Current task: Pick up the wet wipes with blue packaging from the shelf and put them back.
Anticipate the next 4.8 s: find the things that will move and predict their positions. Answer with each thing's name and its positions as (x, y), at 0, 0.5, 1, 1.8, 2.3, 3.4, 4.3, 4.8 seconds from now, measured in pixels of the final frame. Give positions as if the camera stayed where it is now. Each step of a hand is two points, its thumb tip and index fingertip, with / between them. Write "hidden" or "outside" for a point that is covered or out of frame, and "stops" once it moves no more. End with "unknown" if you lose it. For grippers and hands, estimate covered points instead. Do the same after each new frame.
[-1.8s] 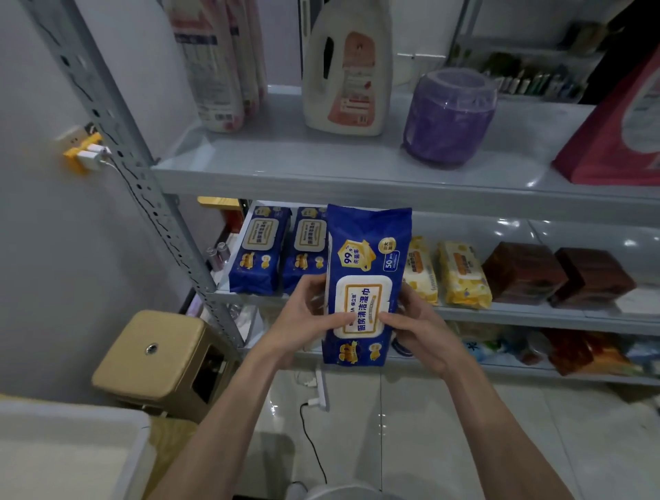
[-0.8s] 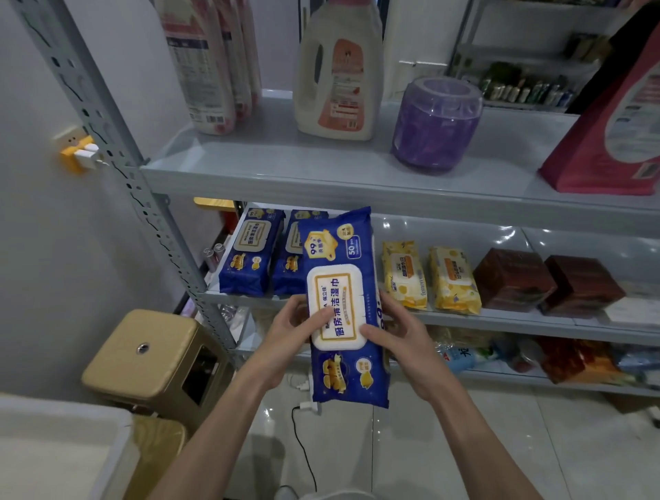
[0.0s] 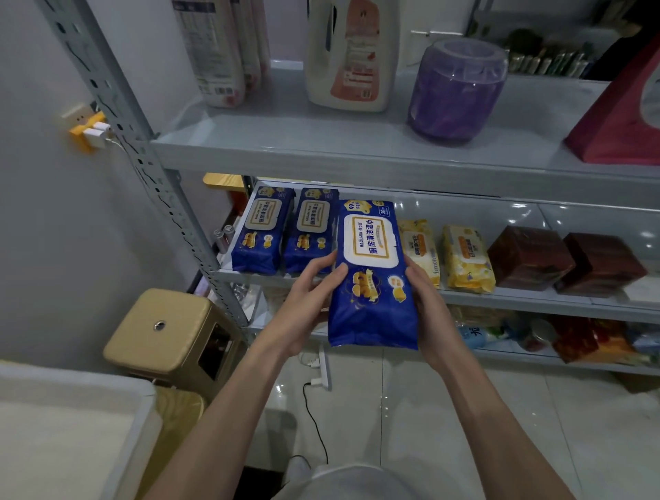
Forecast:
blue wet wipes pack: (371, 267) (369, 262) (365, 263) (362, 286) (366, 294) (354, 298) (373, 288) (362, 288)
left hand: (345, 268)/(343, 255) (339, 246)/(346, 251) (344, 259)/(341, 245) (345, 278)/(341, 277) (353, 304)/(341, 272) (343, 299)/(336, 281) (347, 257)/(353, 267) (340, 256)/(352, 271)
right hand: (402, 268)/(396, 259) (401, 267)/(392, 250) (397, 262)/(387, 253) (380, 290)/(376, 287) (376, 307)/(377, 286) (370, 310)/(379, 272) (396, 273)/(384, 275) (389, 270)/(387, 267)

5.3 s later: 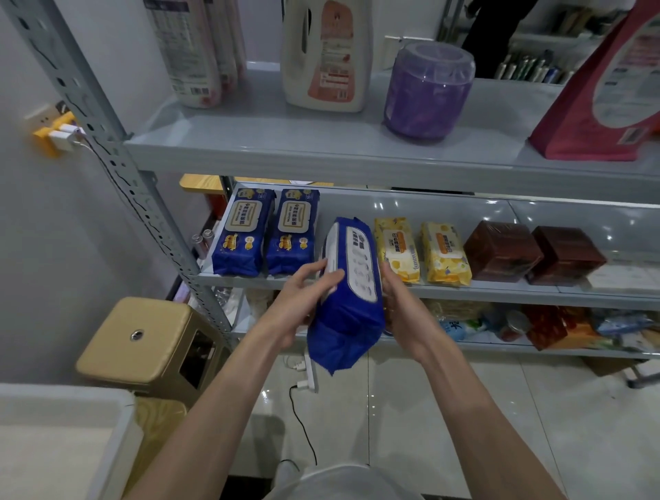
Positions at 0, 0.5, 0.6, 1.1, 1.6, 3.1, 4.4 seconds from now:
blue wet wipes pack: (348, 292) (357, 293) (359, 292) (358, 286) (358, 282) (359, 291) (348, 280)
left hand: (340, 269)/(331, 260) (339, 273)/(326, 264) (346, 276)/(346, 285) (345, 271)/(336, 270) (346, 290)/(335, 269) (340, 291)/(333, 282) (337, 277)/(326, 260)
right hand: (377, 265)/(361, 277) (374, 291)/(366, 295) (372, 289)/(366, 293) (377, 280)/(369, 285) (374, 295)/(370, 280) (377, 285)/(382, 273) (380, 265)/(366, 273)

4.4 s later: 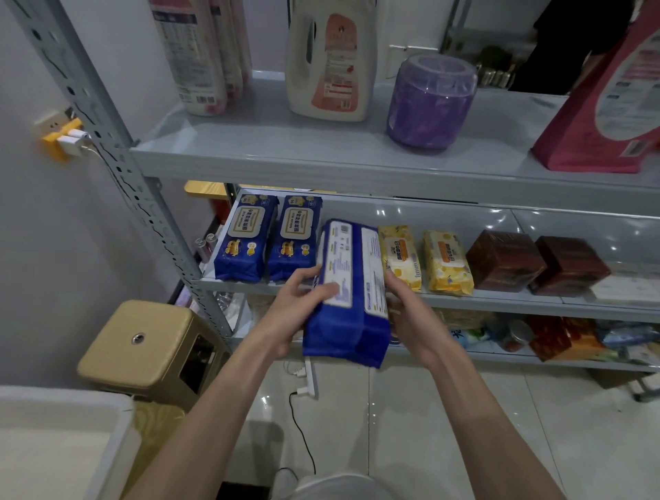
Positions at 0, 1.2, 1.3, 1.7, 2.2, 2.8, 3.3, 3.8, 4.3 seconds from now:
blue wet wipes pack: (349, 289) (354, 307) (355, 306) (347, 303) (340, 312) (357, 293) (357, 297) (343, 296) (350, 303)
left hand: (338, 286)/(327, 268) (344, 311)/(324, 285) (342, 318)/(323, 287) (340, 323)/(322, 292) (334, 295)/(321, 302) (338, 274)/(331, 274) (333, 266)/(333, 279) (335, 285)/(322, 281) (340, 303)/(329, 276)
right hand: (381, 274)/(368, 281) (364, 318)/(368, 294) (365, 324)/(369, 292) (358, 324)/(366, 284) (355, 317)/(356, 300) (380, 284)/(375, 277) (383, 279)/(368, 277) (369, 283)/(367, 279) (359, 311)/(362, 298)

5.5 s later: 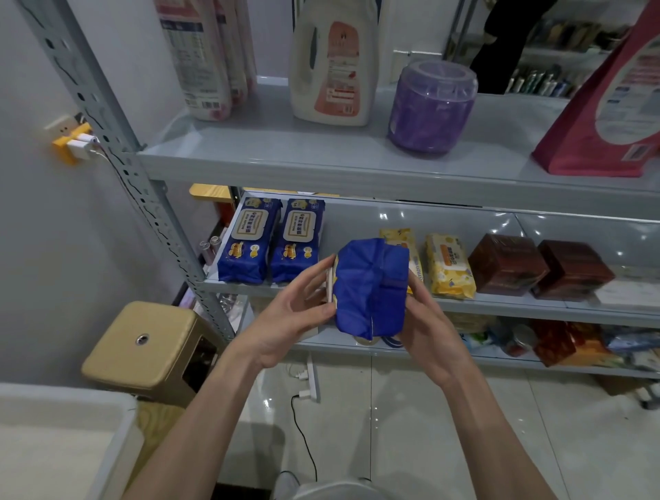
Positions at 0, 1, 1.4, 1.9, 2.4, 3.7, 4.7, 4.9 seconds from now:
blue wet wipes pack: (370, 290) (350, 273) (361, 272) (359, 289) (352, 317) (366, 275) (342, 269) (352, 262)
left hand: (344, 308)/(339, 258) (322, 281)/(319, 254) (333, 266)/(330, 239) (343, 280)/(335, 244) (344, 281)/(327, 273) (334, 269)/(332, 250) (313, 263)/(324, 255) (321, 258)/(323, 247)
right hand: (394, 299)/(392, 269) (372, 296)/(378, 255) (386, 288)/(385, 258) (391, 269)/(378, 260) (368, 299)/(378, 279) (398, 285)/(394, 254) (377, 286)/(379, 248) (389, 278)/(383, 248)

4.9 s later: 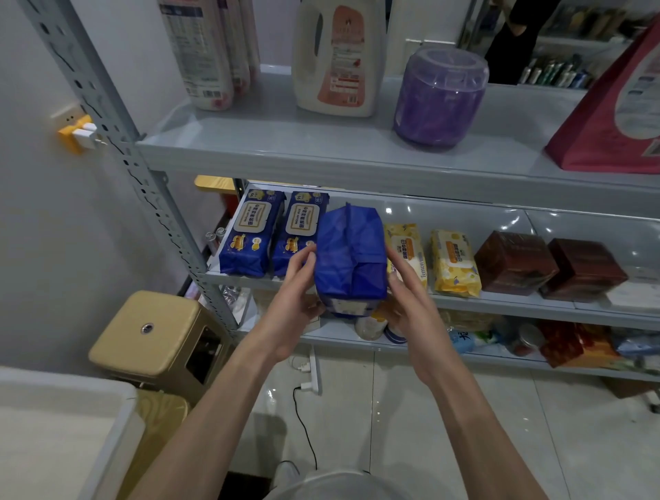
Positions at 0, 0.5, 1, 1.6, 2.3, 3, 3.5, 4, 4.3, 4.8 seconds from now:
blue wet wipes pack: (351, 259) (361, 261) (343, 257) (351, 290) (352, 278) (353, 275) (352, 273) (353, 258) (353, 248) (354, 236)
left hand: (319, 254)/(323, 242) (335, 244)/(336, 235) (310, 243)/(333, 247) (337, 262)/(312, 256) (345, 280)/(327, 251) (348, 286)/(333, 259) (346, 287)/(334, 259) (348, 271)/(339, 245) (348, 257)/(339, 234) (347, 242)/(338, 222)
right hand: (388, 276)/(383, 245) (396, 254)/(390, 236) (376, 256)/(375, 232) (383, 277)/(373, 262) (364, 286)/(378, 259) (360, 287)/(374, 266) (358, 288)/(372, 269) (361, 270)/(371, 250) (361, 258)/(372, 240) (360, 243)/(369, 226)

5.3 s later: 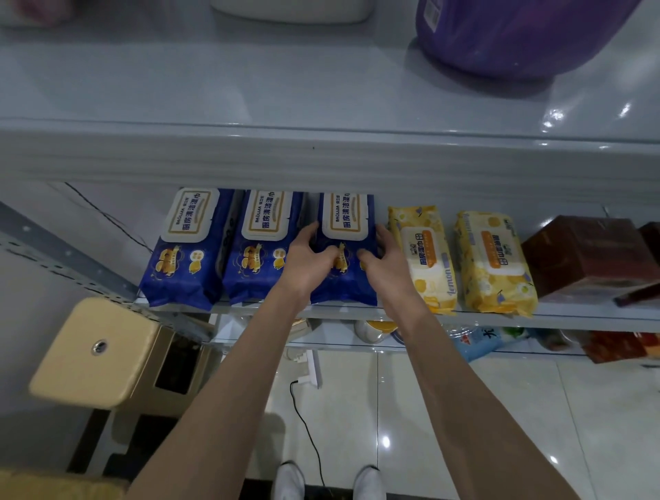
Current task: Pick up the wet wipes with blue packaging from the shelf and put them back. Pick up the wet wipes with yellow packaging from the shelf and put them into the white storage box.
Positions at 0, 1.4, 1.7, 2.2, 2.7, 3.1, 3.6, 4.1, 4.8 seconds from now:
yellow wet wipes pack: (424, 258) (424, 258) (424, 258) (424, 258) (424, 258) (424, 257) (413, 257) (429, 271) (434, 314)
left hand: (333, 248)/(318, 220) (242, 475)/(246, 414) (350, 461)/(342, 404) (504, 419)/(486, 376) (439, 345)/(424, 310) (424, 284)/(411, 262) (408, 263)/(405, 254) (421, 288)/(409, 267) (433, 355)/(406, 320)
right hand: (362, 252)/(370, 222) (376, 463)/(386, 414) (461, 451)/(465, 415) (593, 411)/(588, 381) (515, 357)/(515, 329) (455, 283)/(458, 262) (439, 256)/(431, 250) (459, 286)/(466, 258) (486, 338)/(485, 296)

